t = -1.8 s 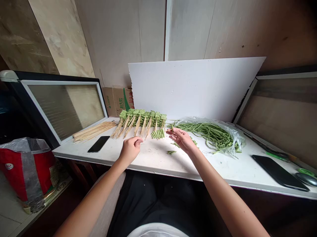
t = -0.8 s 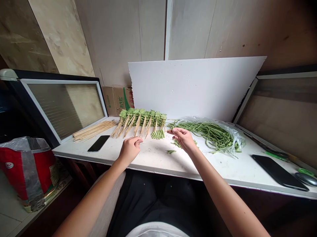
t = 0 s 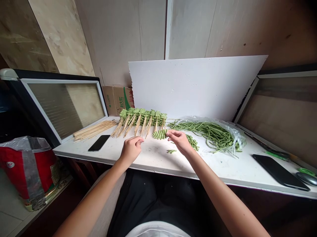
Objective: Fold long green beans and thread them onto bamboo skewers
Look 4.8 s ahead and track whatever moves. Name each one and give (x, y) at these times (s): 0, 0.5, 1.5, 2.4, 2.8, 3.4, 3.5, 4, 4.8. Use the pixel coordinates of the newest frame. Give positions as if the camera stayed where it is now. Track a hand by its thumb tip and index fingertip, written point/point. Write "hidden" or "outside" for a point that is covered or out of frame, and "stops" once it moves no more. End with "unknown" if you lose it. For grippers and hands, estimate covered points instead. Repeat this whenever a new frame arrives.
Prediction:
short green bean piece: hidden (169, 151) (173, 127) (172, 129) (171, 129) (171, 129) (170, 129) (168, 132) hidden
right hand: (167, 133)/(167, 135) (170, 153)/(170, 150) (175, 127)/(172, 129) (174, 128)/(171, 129) (173, 129)/(170, 130) (172, 129)/(170, 130) (171, 130)/(169, 131) (170, 130)/(168, 132) (169, 150)/(174, 149)

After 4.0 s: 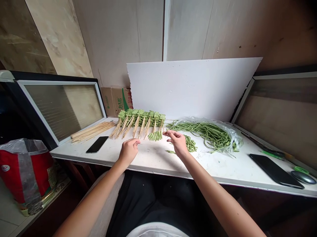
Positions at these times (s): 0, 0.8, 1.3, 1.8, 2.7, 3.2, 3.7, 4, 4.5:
short green bean piece: (170, 151) (170, 151) (170, 149) (171, 129) (170, 129) (168, 129) (168, 130) (165, 133) hidden
right hand: (168, 130)/(166, 133) (167, 151)/(172, 149) (168, 154)/(171, 150) (173, 129)/(170, 131) (172, 129)/(169, 130) (170, 129)/(167, 131) (169, 129)/(166, 131) (166, 130)/(164, 134) (173, 156)/(174, 152)

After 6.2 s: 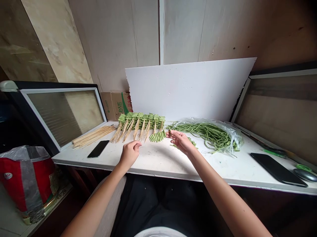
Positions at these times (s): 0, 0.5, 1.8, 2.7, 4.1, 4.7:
bamboo skewer with green bean pieces: (156, 138) (156, 138) (156, 138) (155, 136) (162, 138) (161, 132)
left hand: (139, 144)/(142, 146) (138, 145)/(142, 146) (136, 145)/(141, 146) (136, 143)/(141, 145) (145, 152)/(146, 153) (151, 153)/(147, 153)
right hand: (172, 132)/(168, 133) (172, 132)/(168, 132) (169, 132)/(168, 134) (164, 136)/(164, 135) (167, 135)/(170, 134) (171, 130)/(169, 130)

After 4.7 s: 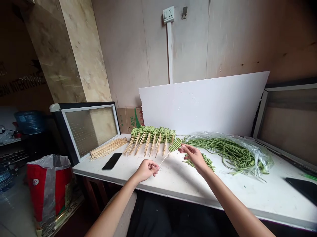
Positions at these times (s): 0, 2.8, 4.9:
right hand: (182, 146)/(180, 145) (175, 158)/(173, 160) (242, 153)/(234, 146)

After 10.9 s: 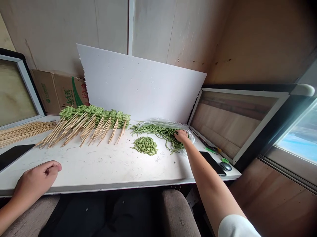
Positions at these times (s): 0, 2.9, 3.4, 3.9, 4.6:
long green bean: (174, 136) hidden (91, 85) (89, 120) (55, 168)
left hand: (54, 170)/(58, 171) (57, 160)/(64, 160) (78, 137)/(81, 122) (48, 127)/(60, 125) (84, 162)/(95, 146)

